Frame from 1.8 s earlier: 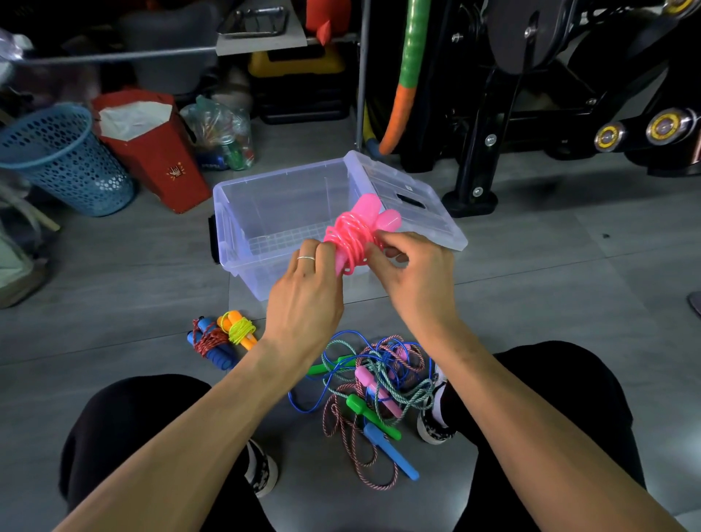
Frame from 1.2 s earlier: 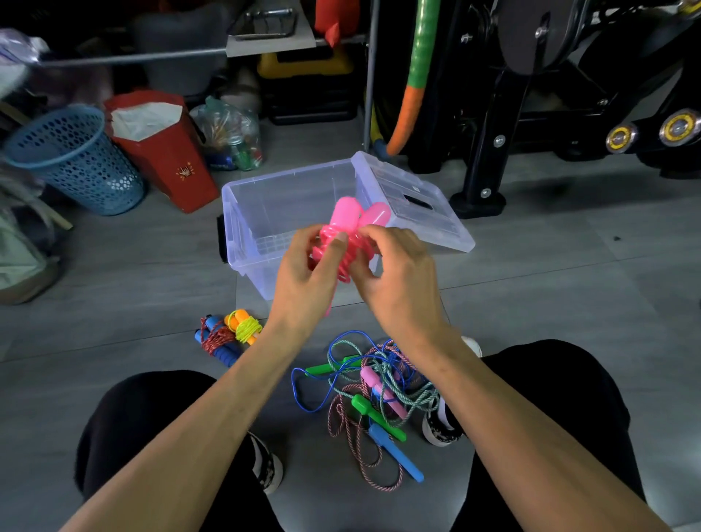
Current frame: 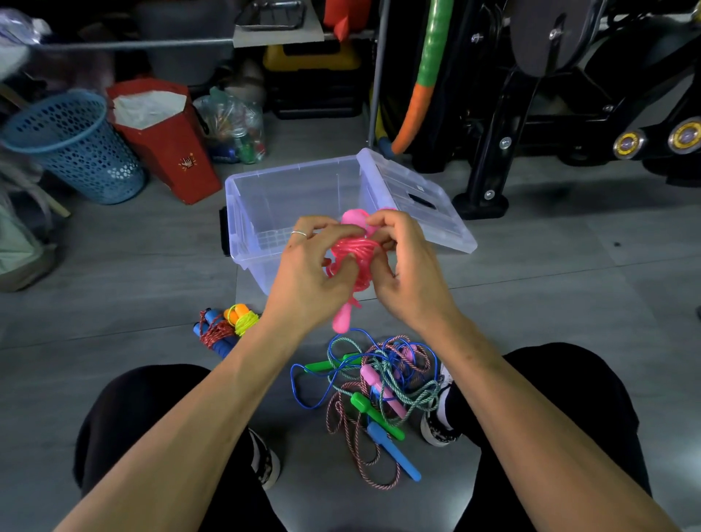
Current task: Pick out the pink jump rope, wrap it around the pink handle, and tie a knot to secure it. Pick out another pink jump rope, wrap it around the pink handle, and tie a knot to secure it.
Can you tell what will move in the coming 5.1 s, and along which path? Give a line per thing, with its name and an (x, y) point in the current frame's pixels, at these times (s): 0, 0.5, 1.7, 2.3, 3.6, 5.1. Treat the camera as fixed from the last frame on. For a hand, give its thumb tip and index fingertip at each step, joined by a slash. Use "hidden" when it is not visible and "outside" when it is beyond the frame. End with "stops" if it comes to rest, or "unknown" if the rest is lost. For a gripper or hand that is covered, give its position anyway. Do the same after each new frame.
pink jump rope with solid pink cord: (354, 259) (363, 278) (350, 256) (331, 282) (311, 287) (276, 320)
left hand: (348, 258)/(365, 232) (353, 262)/(343, 253) (346, 248)/(352, 242) (316, 233)/(309, 244) (291, 235)/(281, 240) (287, 354)/(292, 352)
right hand: (380, 250)/(365, 221) (364, 270)/(356, 241) (361, 251)/(367, 259) (357, 267)/(362, 274) (307, 290)/(310, 282) (334, 330)/(328, 329)

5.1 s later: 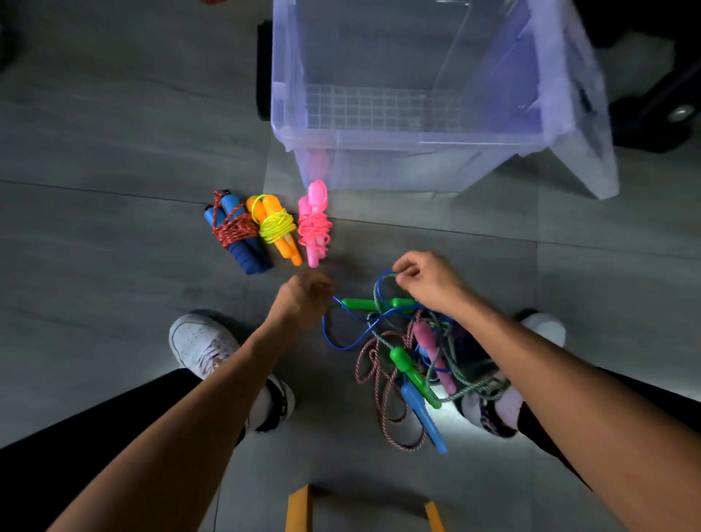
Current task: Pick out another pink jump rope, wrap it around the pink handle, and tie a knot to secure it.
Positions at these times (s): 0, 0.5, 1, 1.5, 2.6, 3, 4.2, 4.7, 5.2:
pink jump rope with striped cord: (417, 370) (417, 370) (438, 363) (462, 348) (516, 351) (546, 344) (568, 321) (507, 287) (531, 365)
blue jump rope: (407, 353) (407, 353) (407, 353) (443, 366) (506, 485) (567, 494) (592, 509) outside outside
green jump rope: (418, 349) (418, 349) (418, 349) (432, 371) (459, 441) (465, 406) stops
left hand: (330, 296)/(338, 297) (411, 340)/(417, 320) (453, 330)/(442, 338) (489, 333)/(493, 302) (641, 200)/outside (672, 272)/(609, 135) (581, 310)/(621, 245) (466, 151)/(490, 177) (667, 264)/(633, 291)
right hand: (401, 280)/(393, 275) (483, 349)/(471, 344) (496, 356)/(488, 348) (512, 349)/(504, 327) (531, 334)/(536, 369) outside/(672, 358) (666, 289)/(624, 317) (651, 271)/(652, 332) outside/(648, 330)

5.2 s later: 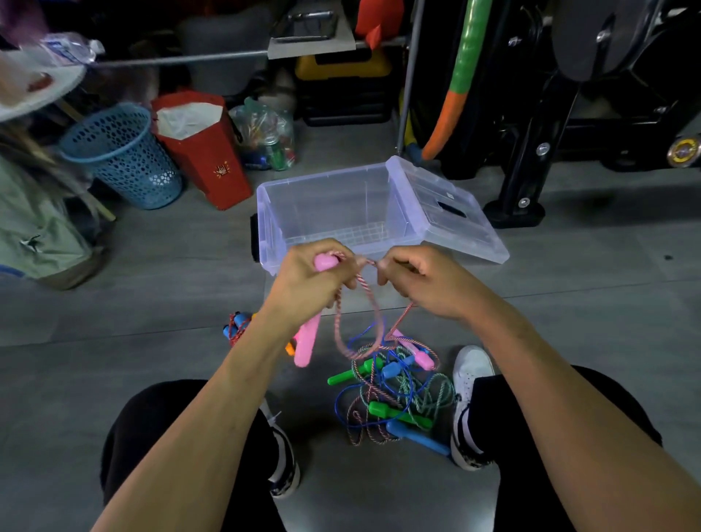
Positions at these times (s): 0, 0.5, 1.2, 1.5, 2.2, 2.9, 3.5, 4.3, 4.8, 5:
pink jump rope with striped cord: (350, 310) (364, 296) (363, 290) (351, 286) (352, 301) (375, 307) (375, 310) (349, 309) (340, 302) (340, 309)
left hand: (362, 259)/(355, 269) (383, 283)/(382, 279) (380, 266)/(373, 278) (320, 258)/(327, 251) (341, 273)/(342, 247) (383, 285)/(383, 282) (378, 278)/(381, 280) (328, 242)/(334, 238) (317, 237)/(319, 238) (337, 275)/(336, 250)
right hand: (378, 262)/(383, 285) (381, 263)/(382, 281) (382, 264)/(385, 279) (405, 255)/(400, 268) (395, 256)/(393, 270) (382, 272)/(384, 287) (379, 270)/(382, 285) (397, 258)/(399, 274) (393, 266)/(405, 281) (399, 263)/(396, 276)

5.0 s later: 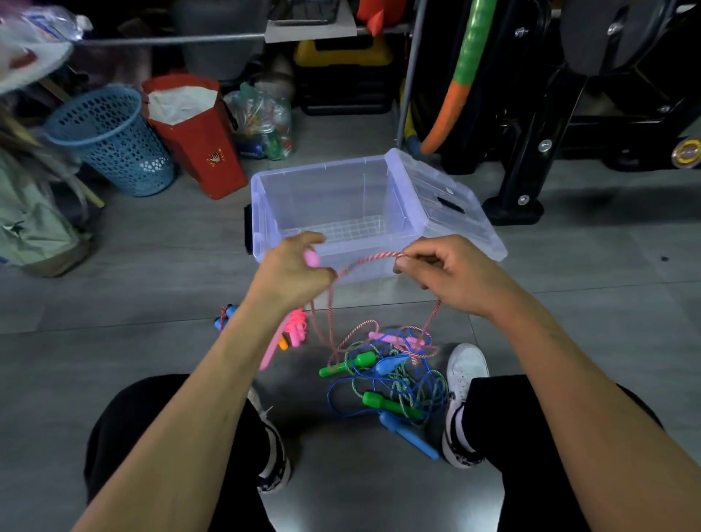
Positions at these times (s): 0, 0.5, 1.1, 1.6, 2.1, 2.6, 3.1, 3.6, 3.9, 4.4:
pink jump rope with striped cord: (334, 307) (334, 307) (331, 308) (333, 306) (331, 305) (334, 308) (342, 310) (344, 311) (354, 319) (347, 317)
left hand: (333, 271)/(331, 245) (316, 250)/(317, 252) (304, 250)/(311, 244) (310, 242)/(316, 245) (313, 222)/(315, 238) (315, 244)/(319, 250) (316, 252)/(318, 256) (328, 244)/(331, 255) (376, 287)/(376, 258) (334, 282)/(330, 261)
right hand: (397, 260)/(393, 274) (403, 255)/(402, 270) (395, 261)/(397, 280) (393, 263)/(396, 275) (395, 260)/(404, 274) (395, 269)/(402, 281) (390, 270)/(397, 282) (390, 273)/(397, 284) (387, 278)/(393, 294) (388, 279)/(396, 299)

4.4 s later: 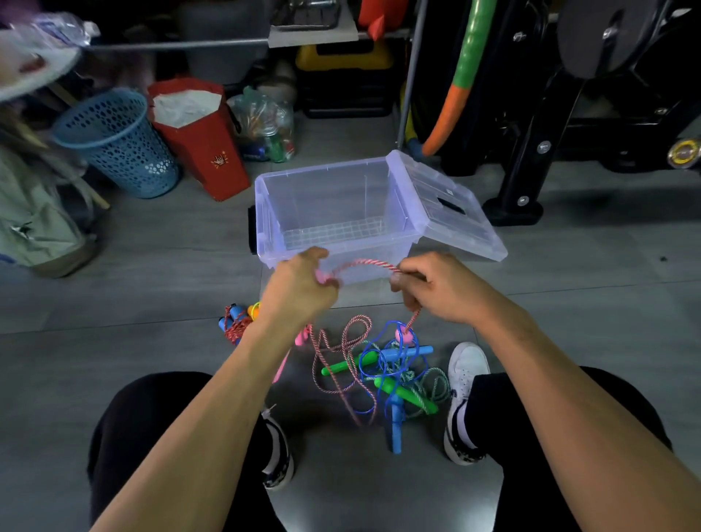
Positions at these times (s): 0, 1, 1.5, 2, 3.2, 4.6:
pink jump rope with striped cord: (350, 313) (354, 311) (357, 304) (355, 286) (365, 279) (343, 262)
left hand: (338, 278)/(334, 259) (365, 252)/(360, 264) (365, 281)/(365, 268) (366, 307)/(348, 288) (357, 250)/(327, 291) (304, 236)/(305, 278)
right hand: (391, 275)/(399, 295) (389, 278)/(399, 292) (393, 270)/(394, 275) (399, 247)/(410, 257) (406, 235)/(391, 252) (377, 323)/(366, 316)

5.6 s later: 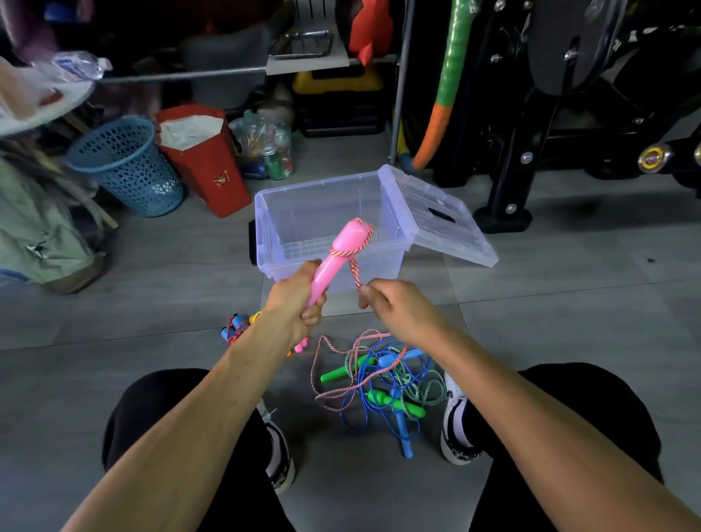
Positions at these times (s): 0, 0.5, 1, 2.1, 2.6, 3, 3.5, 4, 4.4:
pink jump rope with striped cord: (338, 263) (358, 321) (337, 248) (334, 261) (366, 313) (332, 241) (369, 321) (323, 235) (357, 320)
left hand: (319, 266)/(323, 287) (347, 280)/(317, 305) (310, 232)/(314, 270) (300, 246)/(311, 286) (367, 280)/(345, 310) (318, 248)/(330, 263) (344, 314)/(353, 308) (306, 250)/(317, 254) (326, 313)/(341, 308)
right hand: (362, 287)/(363, 309) (384, 289)/(400, 296) (372, 273)/(376, 297) (366, 317)/(373, 339) (409, 275)/(411, 292) (382, 302)/(392, 320) (414, 258)/(413, 272) (386, 284)/(394, 309) (404, 265)/(404, 285)

